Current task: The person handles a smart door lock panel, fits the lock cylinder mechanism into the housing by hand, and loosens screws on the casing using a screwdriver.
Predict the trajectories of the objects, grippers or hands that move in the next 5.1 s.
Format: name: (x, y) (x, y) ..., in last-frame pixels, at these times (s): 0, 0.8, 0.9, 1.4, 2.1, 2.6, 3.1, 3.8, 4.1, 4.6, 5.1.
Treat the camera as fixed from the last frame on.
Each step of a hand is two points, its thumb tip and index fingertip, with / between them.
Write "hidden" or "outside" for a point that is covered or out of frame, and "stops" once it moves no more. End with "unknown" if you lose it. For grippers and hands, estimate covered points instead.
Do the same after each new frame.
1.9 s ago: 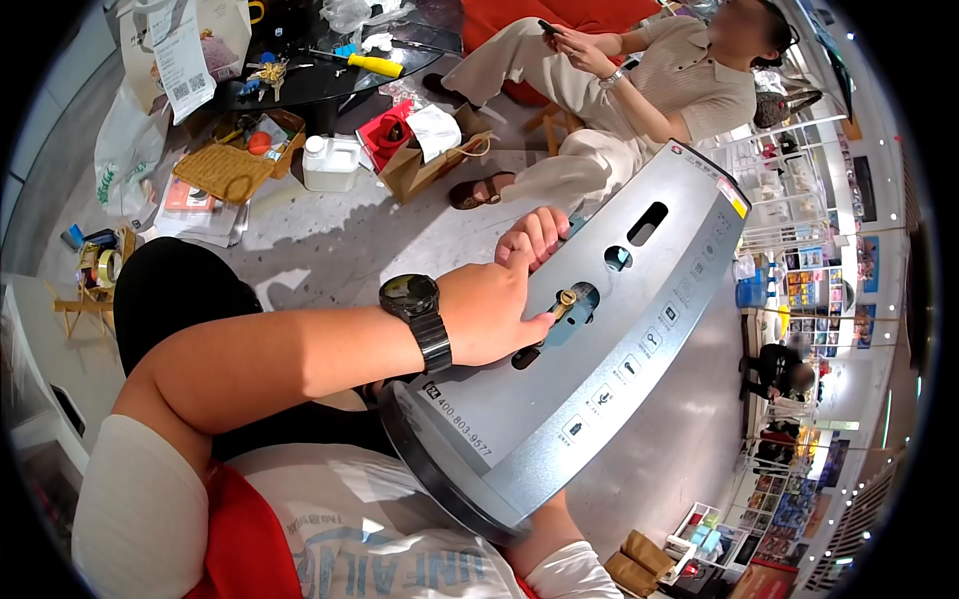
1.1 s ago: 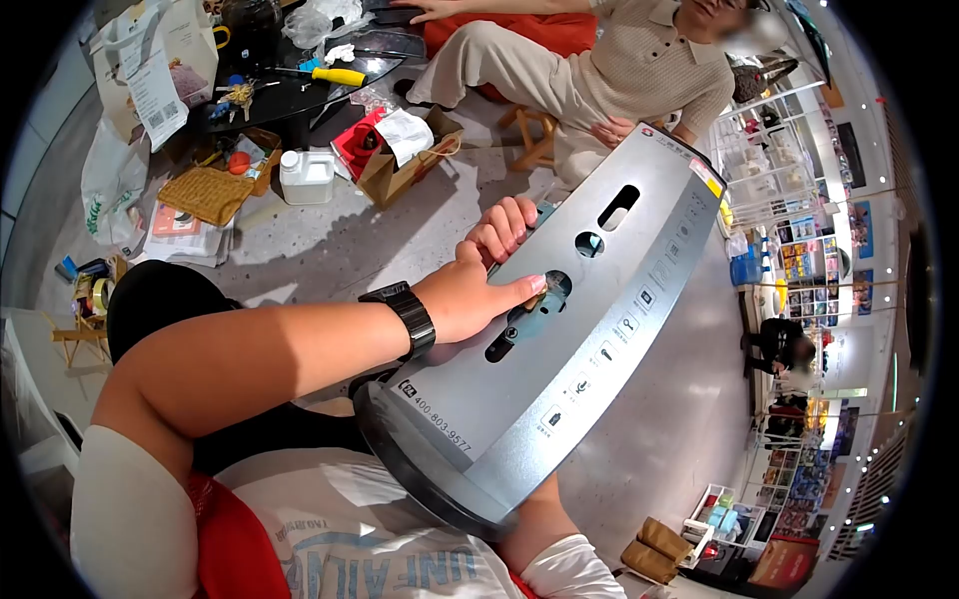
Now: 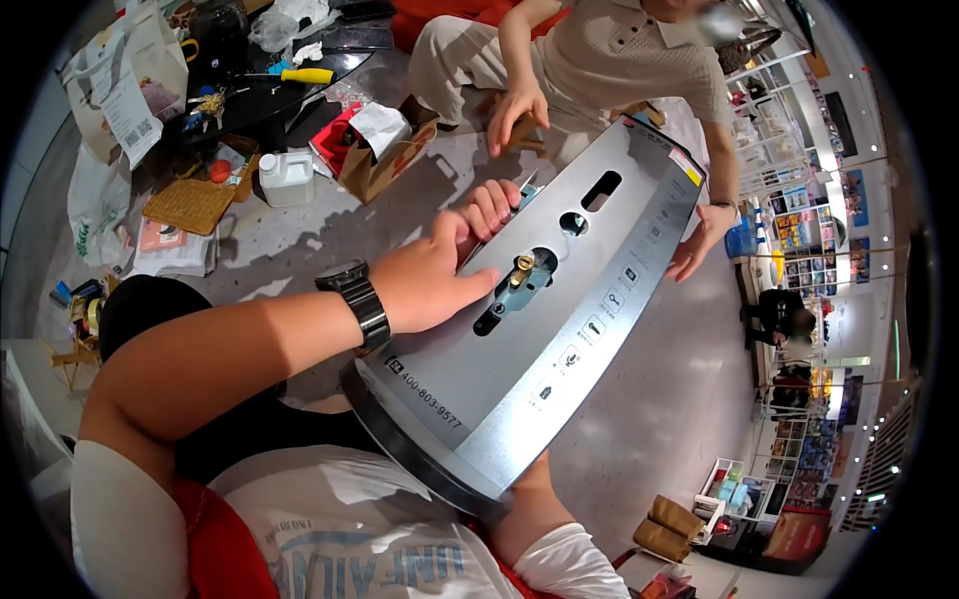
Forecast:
silver lock display stand: (539, 314) (547, 313) (548, 314) (560, 307) (586, 172) (572, 135) (531, 169) (489, 197) stops
left hand: (482, 268)/(466, 231) (481, 276)/(450, 255) (495, 300)/(452, 302) (516, 288)/(499, 272) (505, 79)/(484, 117) (394, 143)/(411, 117) (313, 213)/(335, 187) (216, 267)/(229, 246) (162, 292)/(169, 285) (222, 295)/(227, 271) (278, 339)/(273, 331)
right hand: (530, 208)/(516, 200) (547, 210)/(534, 206) (549, 212)/(535, 210) (567, 206)/(547, 178) (595, 208)/(567, 166) (544, 159)/(514, 136) (498, 212)/(494, 216) (468, 315)/(475, 338) (466, 319)/(472, 335) (419, 327)/(446, 315) (355, 316)/(361, 306)

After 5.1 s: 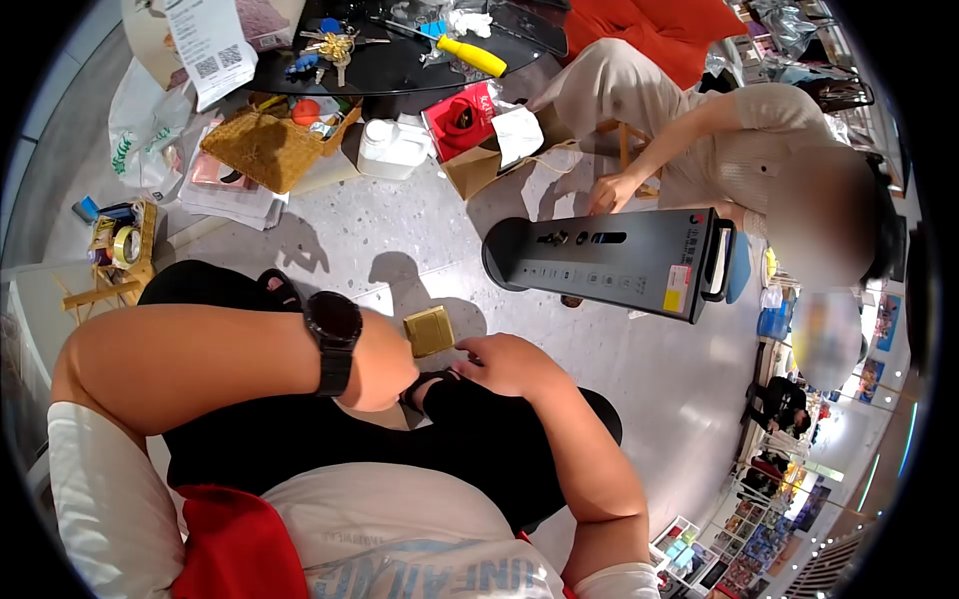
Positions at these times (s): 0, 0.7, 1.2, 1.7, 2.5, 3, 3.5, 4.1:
left hand: (388, 395)/(377, 377) (514, 326)/(549, 317) (514, 445)/(532, 429) (421, 513)/(426, 492) (448, 417)/(451, 412) (376, 341)/(389, 326) (371, 334)/(374, 316) (369, 327)/(387, 307)
right hand: (462, 366)/(464, 349) (478, 331)/(473, 321) (476, 332)/(472, 323) (471, 333)/(465, 323) (476, 332)/(471, 325) (479, 337)/(474, 330) (506, 372)/(521, 371) (574, 396)/(559, 397)

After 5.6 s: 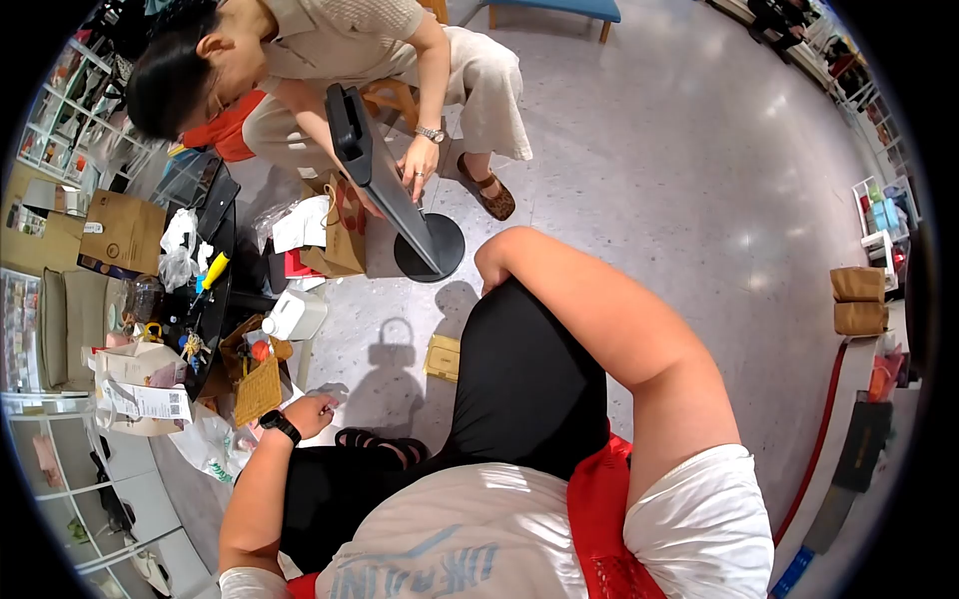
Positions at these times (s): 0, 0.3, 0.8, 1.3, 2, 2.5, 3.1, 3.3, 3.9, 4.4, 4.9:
left hand: (331, 414)/(334, 402) (332, 416)/(335, 404) (331, 411)/(337, 399) (332, 408)/(337, 394) (320, 423)/(323, 416) (321, 420)/(324, 412) (324, 426)/(331, 412) (325, 425)/(331, 414) (326, 418)/(336, 408) (324, 259)/(310, 224) (371, 104)/(323, 106)
right hand: (485, 302)/(500, 284) (493, 298)/(501, 284) (507, 298)/(507, 297) (505, 292)/(502, 296) (486, 290)/(490, 295) (488, 288)/(497, 294) (494, 287)/(505, 290) (492, 286)/(503, 289) (484, 271)/(494, 269) (478, 265)/(484, 268) (487, 260)/(491, 264)

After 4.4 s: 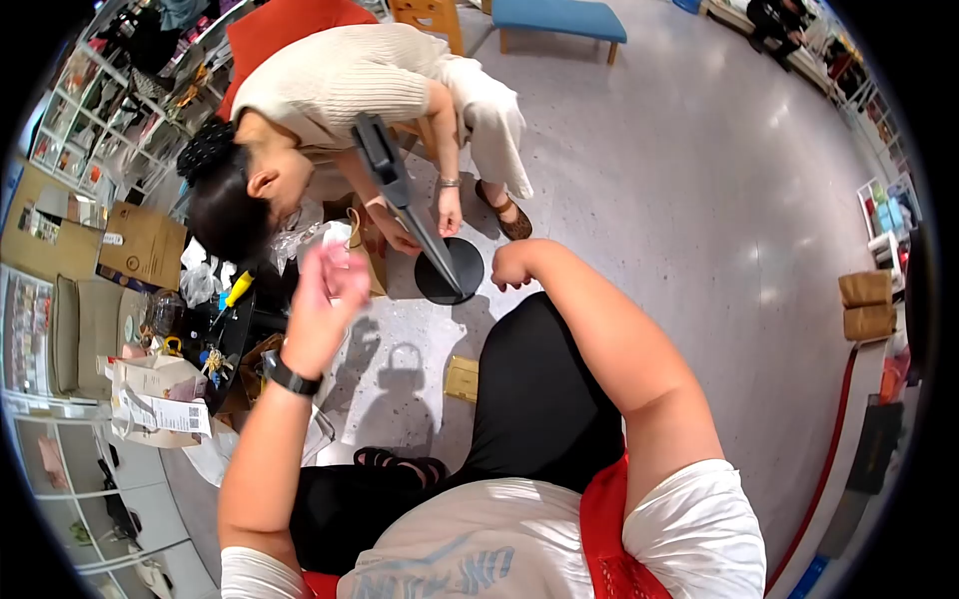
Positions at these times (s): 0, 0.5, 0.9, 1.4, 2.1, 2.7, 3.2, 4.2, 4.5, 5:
silver lock display stand: (411, 210) (414, 211) (407, 211) (423, 222) (420, 215) (385, 238) (385, 238) (383, 257) stops
left hand: (362, 279)/(346, 245) (404, 132)/(355, 132) (387, 136)/(350, 125) (363, 166)/(319, 153) (380, 394)/(377, 374) (370, 399)/(368, 381) (368, 393)/(367, 374) (364, 393)/(362, 374) stops
right hand: (501, 287)/(506, 291) (510, 282)/(513, 287) (513, 282)/(515, 286) (515, 280)/(520, 283) (482, 240)/(485, 243) (369, 143)/(385, 136) (378, 153)/(385, 153) (380, 166)/(380, 164) stops

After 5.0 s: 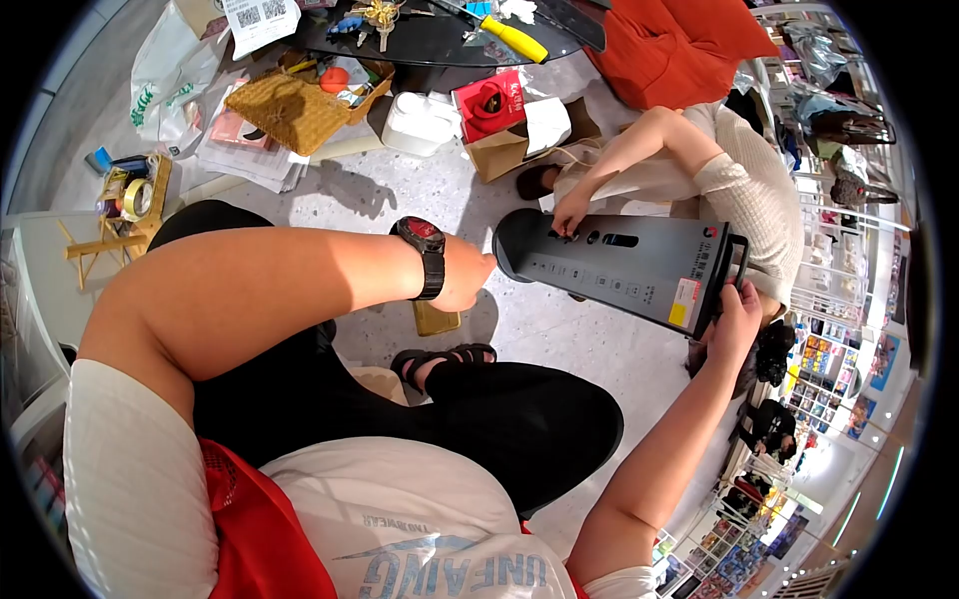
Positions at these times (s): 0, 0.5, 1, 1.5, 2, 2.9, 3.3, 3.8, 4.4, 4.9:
silver lock display stand: (626, 267) (621, 278) (665, 346) (669, 372) (671, 372) (668, 365) (668, 364) (669, 370) (686, 357) (688, 353)
left hand: (467, 290)/(473, 270) (463, 294)/(477, 270) (476, 309)/(493, 298) (690, 314)/(666, 290) (709, 355)/(741, 305) (702, 331)/(745, 307) (708, 328)/(745, 306) (712, 332)/(742, 312) (714, 334)/(746, 320) (713, 333)/(747, 322)
right hand: (728, 281)/(727, 278) (719, 295)/(719, 292) (715, 324)/(700, 329) (715, 350)/(701, 347) (723, 361)/(715, 356) (726, 369)/(715, 360) (728, 372)/(715, 363) (634, 351)/(622, 359) (556, 282)/(549, 288) (559, 279)/(557, 286)

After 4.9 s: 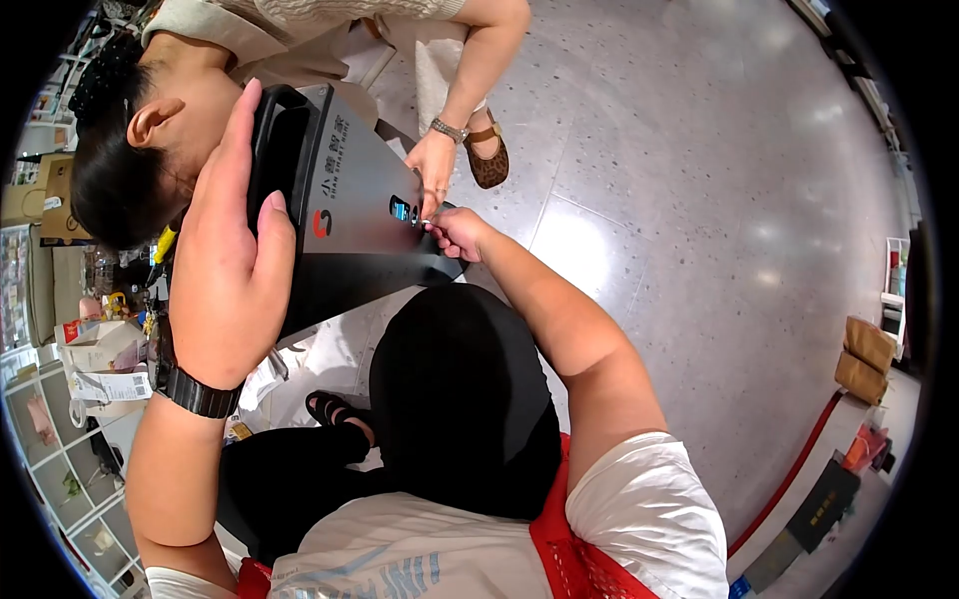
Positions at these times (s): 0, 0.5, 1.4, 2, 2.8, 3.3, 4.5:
silver lock display stand: (360, 217) (361, 221) (365, 218) (369, 217) (369, 216) (366, 206) (273, 333)
left hand: (267, 198)/(260, 89) (265, 204)/(263, 94) (270, 195)/(264, 84) (272, 195)/(266, 83) (273, 193)/(269, 83) (270, 203)/(259, 86) (182, 416)/(168, 389)
right hand: (427, 220)/(430, 229) (429, 220)/(431, 228) (431, 226)/(441, 229) (434, 225)/(444, 222) (440, 231)/(440, 227) (443, 232)/(440, 229) (341, 288)/(330, 259)

